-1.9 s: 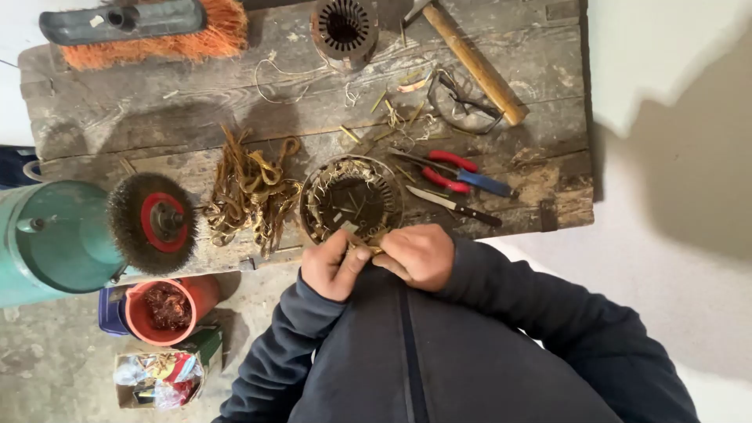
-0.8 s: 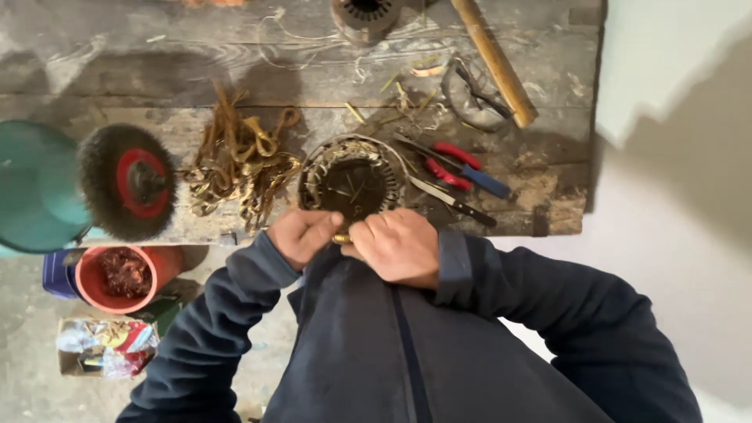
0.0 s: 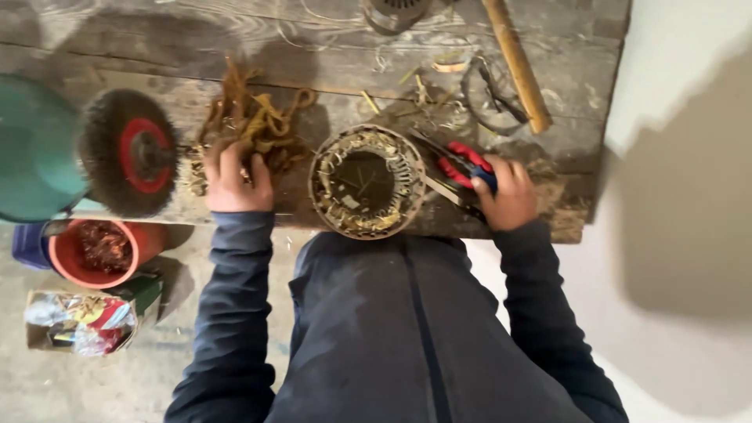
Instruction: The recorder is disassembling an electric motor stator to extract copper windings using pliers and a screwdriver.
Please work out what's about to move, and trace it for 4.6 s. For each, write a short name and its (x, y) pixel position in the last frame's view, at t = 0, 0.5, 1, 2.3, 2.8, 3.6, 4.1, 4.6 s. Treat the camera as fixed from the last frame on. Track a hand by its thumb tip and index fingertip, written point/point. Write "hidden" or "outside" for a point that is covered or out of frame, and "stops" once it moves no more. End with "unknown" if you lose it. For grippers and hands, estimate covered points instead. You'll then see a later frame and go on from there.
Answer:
blue-handled screwdriver: (472, 170) (468, 168) hidden (501, 192) (487, 184) (504, 200) (508, 200) (500, 201)
left hand: (256, 158)/(246, 145) (263, 175)/(250, 153) (350, 249)/(365, 199) (375, 235)/(365, 215) (374, 235)/(364, 216) (361, 222)/(359, 220) (361, 220)/(362, 213) (362, 219)/(364, 210)
right hand: (474, 180)/(486, 157) (458, 188)/(471, 163) (457, 186)/(464, 174) (546, 207)/(531, 175) (524, 197)/(520, 167) (527, 217)/(556, 202) (531, 214)/(533, 197) (515, 214)/(527, 192)

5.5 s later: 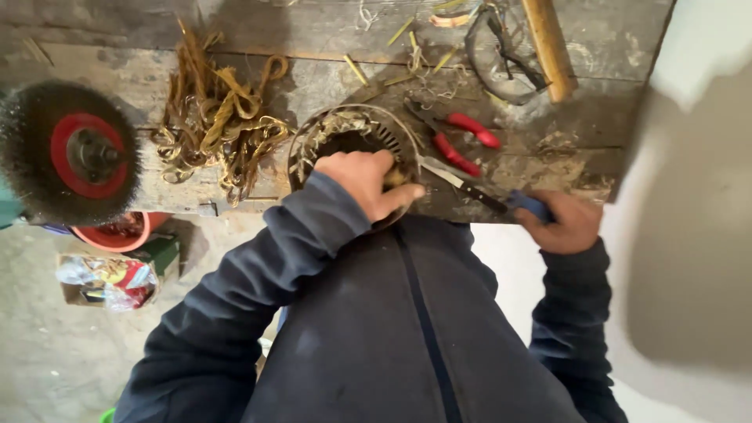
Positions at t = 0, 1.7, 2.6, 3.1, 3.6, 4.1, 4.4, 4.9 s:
large round motor stator: (354, 165) (380, 154) (361, 153) (357, 159) (352, 162) (350, 163) (345, 167) (353, 160)
blue-handled screwdriver: (513, 200) (521, 98) (536, 145) (520, 209) (474, 200) (492, 192) (480, 180) (502, 155)
copper wire bundle: hidden hidden hidden (397, 163) (392, 169) (388, 173) (393, 178) (401, 171)
left hand: (421, 194)/(381, 183) (424, 171)/(416, 163) (404, 178)/(402, 164) (382, 183)/(383, 162) (372, 180)/(376, 160) (359, 179)/(367, 155) (357, 175)/(364, 156) (384, 203)/(392, 172)
right hand: (517, 209)/(533, 193) (521, 108)/(534, 105) (538, 168)/(557, 149) (536, 232)/(562, 211) (487, 226)/(526, 215) (503, 209)/(515, 188) (480, 199)/(486, 173) (495, 177)/(509, 160)

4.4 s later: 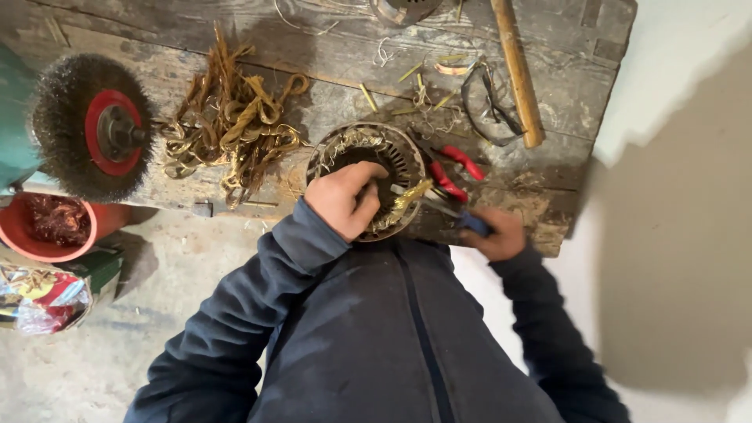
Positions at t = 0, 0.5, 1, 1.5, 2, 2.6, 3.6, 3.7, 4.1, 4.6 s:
large round motor stator: (365, 181) (367, 179) (373, 179) (378, 178) (375, 191) (375, 185) (373, 163) (373, 161) (377, 158) (381, 158)
blue-handled screwdriver: (463, 217) (481, 198) (491, 166) (491, 151) stops
red-handled pliers: (448, 166) (448, 166) (448, 166) (458, 158) (455, 170) (468, 252) (456, 238) (457, 238) (461, 241) (449, 245)
copper wire bundle: (409, 196) (409, 194) (415, 190) (429, 193) (423, 211) (425, 197) (421, 189) (424, 188) (430, 194) (416, 216)
left hand: (376, 190)/(385, 173) (390, 222)/(401, 194) (393, 215)/(414, 191) (405, 215)/(415, 199) (404, 223)/(428, 209) (416, 220)/(414, 207) (411, 197)/(419, 186) (410, 199)/(419, 189) (405, 205)/(423, 188) (406, 212)/(414, 206)
right hand: (462, 234)/(470, 211) (475, 216)/(487, 203) (488, 182)/(505, 174) (477, 178)/(499, 158) (450, 182)/(466, 152) (479, 278)/(446, 258) (483, 241)/(437, 237) (480, 242)/(438, 251) (474, 245)/(436, 252) (460, 269)/(431, 245)

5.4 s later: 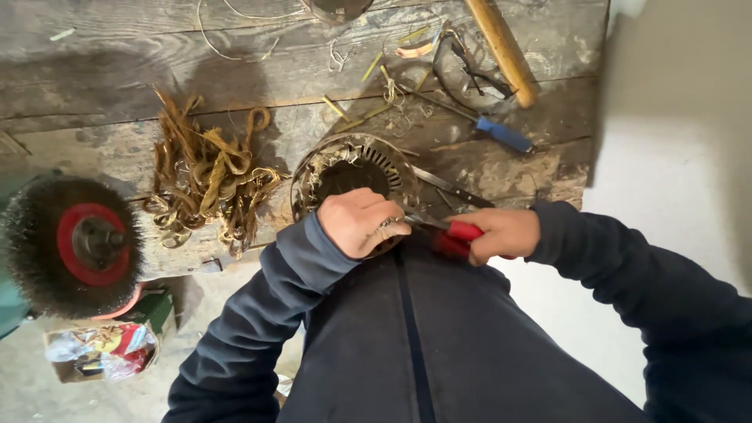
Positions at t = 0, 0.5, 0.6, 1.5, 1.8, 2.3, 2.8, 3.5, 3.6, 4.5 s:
large round motor stator: (355, 192) (359, 193) (355, 193) (354, 196) (351, 192) (355, 198) (352, 208) stops
red-handled pliers: (456, 236) (470, 233) (466, 234) (463, 201) (452, 174) (432, 173) stops
copper wire bundle: (389, 223) (386, 210) (389, 208) (373, 196) (367, 201) (355, 210) (341, 221) (383, 243) (385, 252) (378, 238)
left hand: (407, 233)/(396, 222) (416, 222)/(406, 179) (411, 219)/(399, 174) (396, 196)/(391, 191) (386, 207)/(395, 193) (389, 216)/(397, 200) (371, 215)/(373, 206) (387, 238)/(392, 234) (392, 241)/(402, 237) (346, 318)/(335, 302)
right hand: (476, 263)/(446, 248) (492, 261)/(454, 249) (486, 263)/(450, 251) (468, 222)/(463, 184) (448, 188)/(458, 163) (399, 240)/(396, 152) (385, 262)/(392, 148) (427, 290)/(439, 238) (435, 279)/(442, 242) (407, 262)/(418, 253)

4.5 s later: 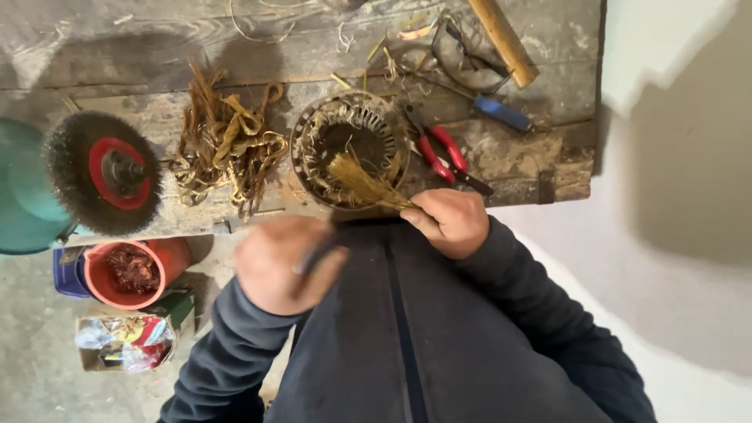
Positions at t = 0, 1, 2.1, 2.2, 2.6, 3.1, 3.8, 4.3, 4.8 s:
copper wire bundle: (378, 190) (399, 213) (381, 212) (384, 216) (374, 216) (383, 255) (383, 241) (384, 233) (371, 251)
left hand: (339, 251)/(330, 231) (369, 201)/(383, 207) (368, 200)/(381, 214) (366, 202)/(378, 210) (365, 218)/(372, 213) (373, 268)/(394, 220) (363, 236)/(383, 204) (360, 231)/(356, 222) (374, 266)/(362, 255)
right hand: (404, 216)/(416, 208) (434, 190)/(384, 165) (389, 219)/(369, 233) (397, 228)/(358, 224) (385, 224)/(373, 245) (367, 239)/(362, 251) (374, 259)/(371, 253) (373, 255)/(381, 228) (383, 247)/(382, 238)

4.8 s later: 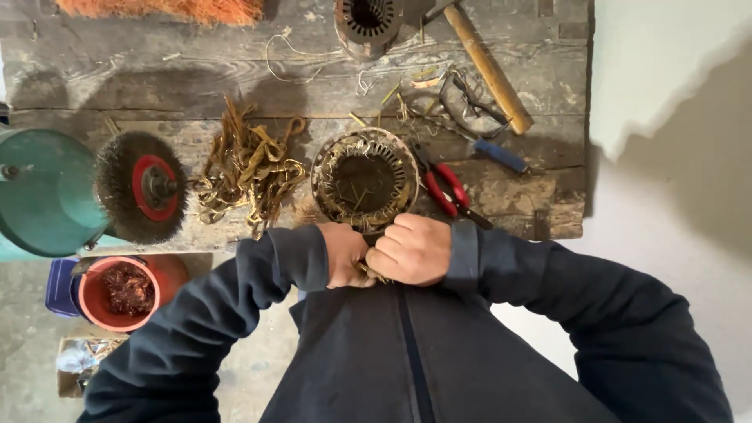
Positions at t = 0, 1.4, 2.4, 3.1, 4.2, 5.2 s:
blue-handled screwdriver: (477, 145) (477, 145) (477, 145) (475, 153) (478, 193) (460, 191)
copper wire bundle: (370, 270) (400, 253) (281, 179) hidden hidden hidden
left hand: (372, 285)/(361, 275) (389, 269)/(367, 248) (272, 194)/(264, 181) (335, 205)/(321, 165) (356, 235)/(352, 236) (359, 237)/(357, 236)
right hand: (382, 265)/(381, 256) (395, 265)/(388, 272) (429, 196)/(442, 165) (482, 167)/(488, 153) (510, 209)/(484, 183) (502, 203)/(473, 181)

